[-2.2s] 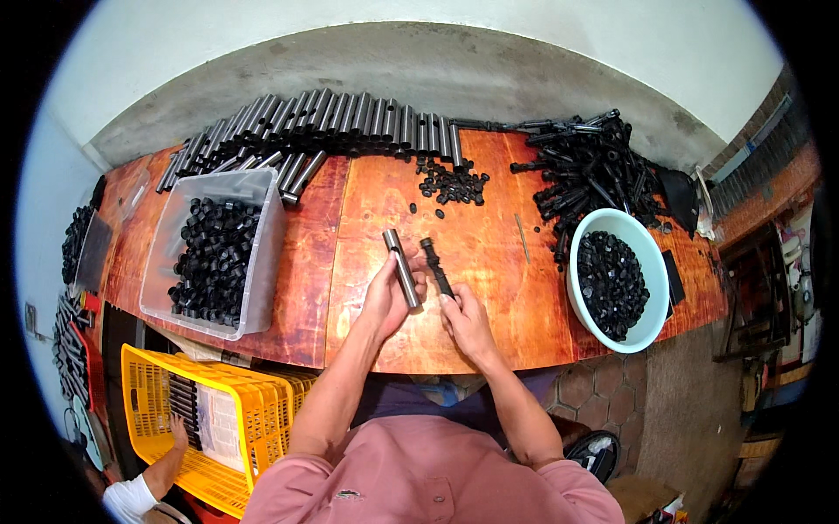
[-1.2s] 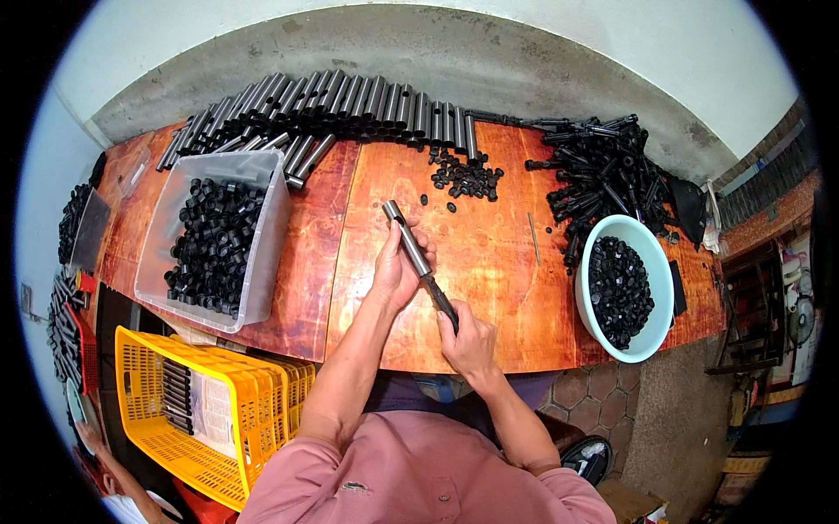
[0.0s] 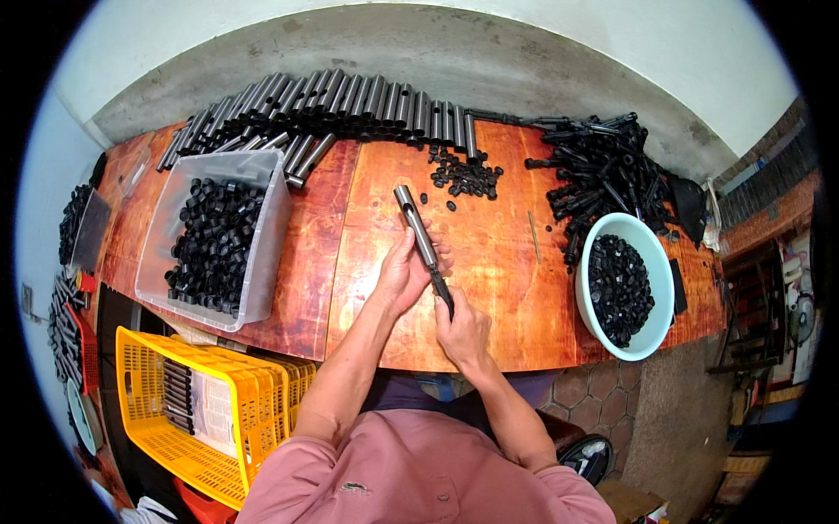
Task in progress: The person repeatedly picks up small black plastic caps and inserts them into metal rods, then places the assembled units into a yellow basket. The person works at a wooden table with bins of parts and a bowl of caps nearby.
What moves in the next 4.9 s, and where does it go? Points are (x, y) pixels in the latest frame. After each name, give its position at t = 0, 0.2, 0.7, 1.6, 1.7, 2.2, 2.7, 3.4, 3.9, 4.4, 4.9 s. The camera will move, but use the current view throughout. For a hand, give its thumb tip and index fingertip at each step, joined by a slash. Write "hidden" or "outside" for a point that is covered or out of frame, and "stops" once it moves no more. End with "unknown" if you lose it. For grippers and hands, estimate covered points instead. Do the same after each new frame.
steel tube with side hole: (417, 227) (421, 225) (422, 218) (478, 243) (481, 243) (494, 244) (495, 246) (501, 237) stops
long black plastic insert: (440, 286) (443, 285) (440, 279) (449, 307) (450, 309) (451, 305) (461, 289) (461, 298) stops
left hand: (408, 228)/(429, 222) (414, 229)/(436, 225) (420, 237)/(444, 235) (463, 288)/(471, 263) (464, 287)/(473, 265) (469, 298)/(462, 271) (470, 294)/(464, 279) (469, 277)/(478, 279) stops
right hand: (440, 301)/(446, 292) (442, 298)/(447, 291) (435, 296)/(448, 282) (480, 238)/(467, 238) (482, 238)/(469, 238) (501, 239)/(483, 235) (505, 238)/(486, 233) (506, 238)/(487, 231) (500, 240)/(485, 234) stops

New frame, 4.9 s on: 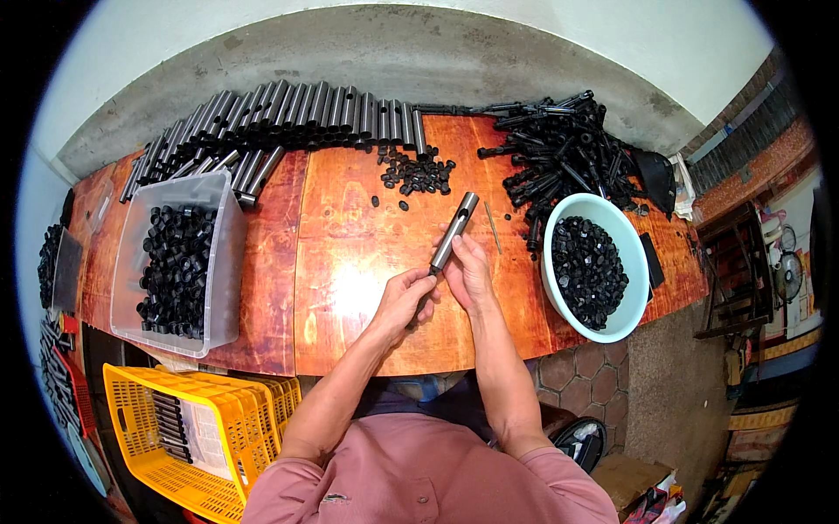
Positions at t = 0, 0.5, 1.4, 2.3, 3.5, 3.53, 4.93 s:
steel tube with side hole: (455, 231) (455, 231) (453, 231) (437, 238) (353, 236) (353, 237) (389, 251)
long black plastic insert: (425, 296) (424, 298) (424, 296) (422, 308) (384, 279) (384, 280) (402, 294)
left hand: (432, 277)/(438, 276) (432, 276)/(441, 278) (430, 272)/(439, 286) (421, 256)/(439, 271) (319, 212)/(347, 211) (321, 212)/(349, 212) (359, 219)/(392, 223)
right hand: (456, 235)/(443, 226) (455, 236)/(442, 227) (452, 237)/(441, 228) (436, 246)/(424, 237) (382, 288)/(390, 287) (382, 288)/(391, 287) (423, 246)/(417, 235)

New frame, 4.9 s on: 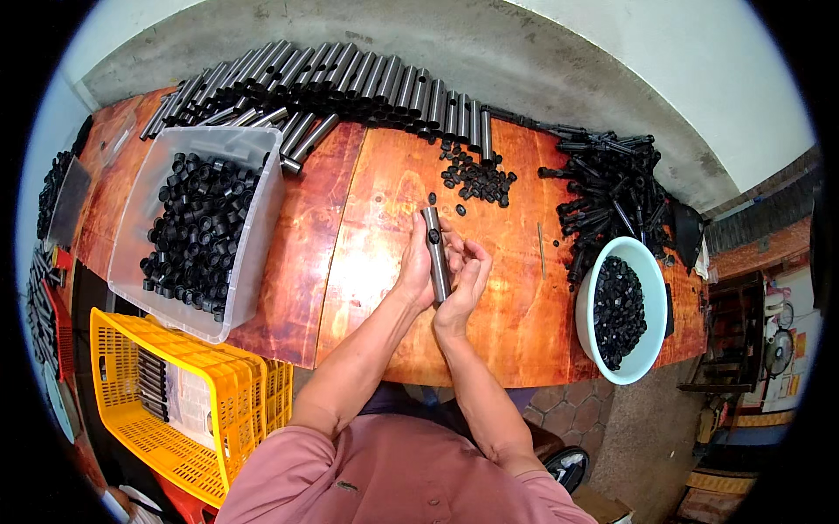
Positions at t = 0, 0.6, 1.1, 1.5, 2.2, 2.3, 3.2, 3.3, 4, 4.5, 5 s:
steel tube with side hole: (437, 254) (434, 254) (417, 236) (420, 236) (425, 239) (428, 235) (427, 235) (428, 235) (433, 257) (414, 241) (414, 228)
long black plastic insert: (442, 301) (441, 299) (443, 277) (445, 278) (445, 285) (446, 281) (450, 277) (450, 277) hidden hidden hidden
left hand: (412, 213)/(446, 225) (409, 213)/(442, 224) (383, 202)/(412, 204) (387, 202)/(415, 204) (399, 204)/(426, 208) (407, 203)/(430, 205) (417, 203)/(420, 204) (415, 203)/(420, 205) (409, 208)/(426, 220) (387, 199)/(422, 198) (388, 197)/(417, 206)
right hand: (478, 258)/(468, 243) (455, 263)/(470, 243) (435, 281)/(450, 274) (438, 283)/(451, 278) (440, 287)/(452, 283) (442, 284)/(452, 279) (450, 279)/(454, 275) (452, 279)/(454, 277) (499, 248)/(473, 243) (433, 248)/(441, 242) (411, 249)/(425, 238)

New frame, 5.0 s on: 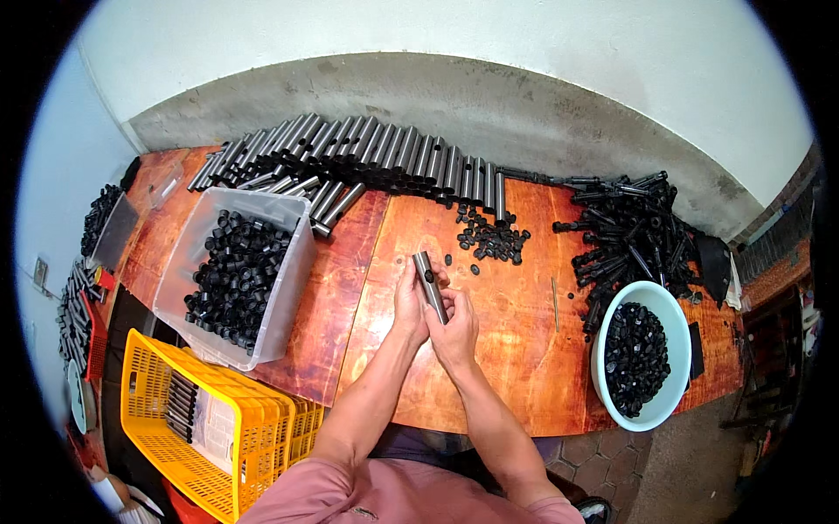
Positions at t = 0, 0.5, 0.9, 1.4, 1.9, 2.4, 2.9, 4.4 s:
steel tube with side hole: (430, 287) (456, 274) (446, 274) (431, 288) (395, 326) (390, 329) (387, 328) (419, 303)
round black plastic cap: hidden hidden hidden (245, 279) (346, 309) (349, 303) (354, 307) hidden
left hand: (406, 259)/(433, 266) (385, 285)/(387, 274) (262, 284)/(260, 276) (269, 278)/(262, 257) (345, 314)/(342, 294) (349, 308)/(347, 291) (348, 301)/(359, 292) (387, 269)/(425, 269)
right hand: (427, 305)/(440, 296) (444, 293)/(453, 291) (439, 293)/(448, 290) (424, 308)/(434, 297) (397, 341)/(407, 326) (396, 341)/(404, 330) (393, 343)/(403, 330) (416, 316)/(424, 313)

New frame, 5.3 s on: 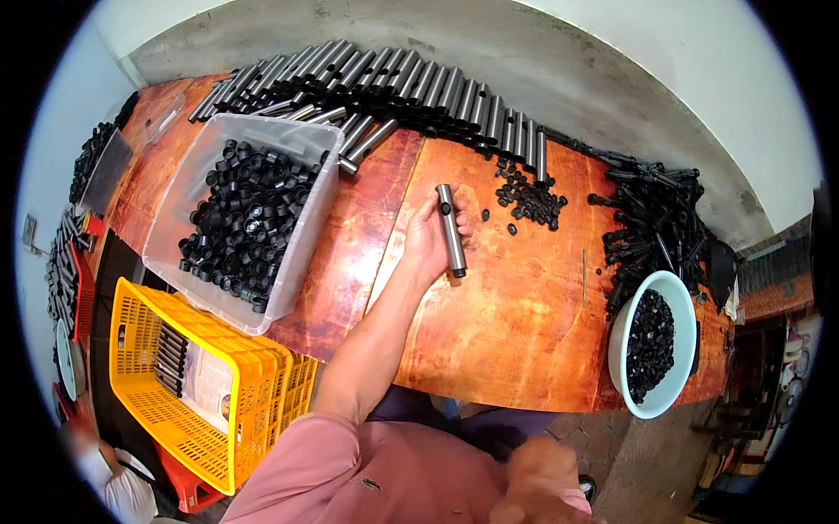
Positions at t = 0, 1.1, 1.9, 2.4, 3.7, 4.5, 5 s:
steel tube with side hole: (451, 228) (456, 227) (456, 228) (455, 228) (463, 233) (485, 254) (486, 258)
long black plastic insert: (459, 272) (456, 273) (456, 275) (456, 275) (458, 280) (468, 297) (464, 299)
small black oval button: (513, 229) (513, 234) (513, 235) (523, 247) (521, 255) (496, 239) (498, 244)
left hand: (436, 192)/(457, 185) (446, 195)/(463, 186) (445, 196)/(464, 189) (445, 196)/(464, 188) (454, 202)/(477, 196) (487, 230)/(497, 217) (495, 239)/(504, 224)
right hand: outside (511, 238)/(514, 230) (511, 234)/(513, 230) (539, 238)/(543, 237) (521, 260)/(528, 252) (495, 247)/(505, 236) (495, 250)/(505, 240)

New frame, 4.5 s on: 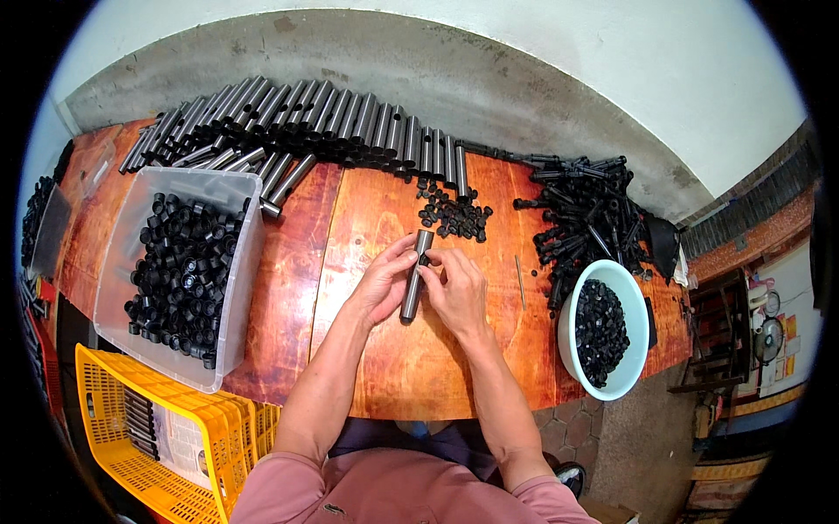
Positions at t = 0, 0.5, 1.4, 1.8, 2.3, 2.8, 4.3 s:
right hand: (424, 267)/(432, 255) (425, 270)/(433, 259) (429, 285)/(433, 272) (409, 295)/(427, 265) (404, 296)/(429, 262) (395, 301)/(422, 265) (413, 297)/(423, 265)

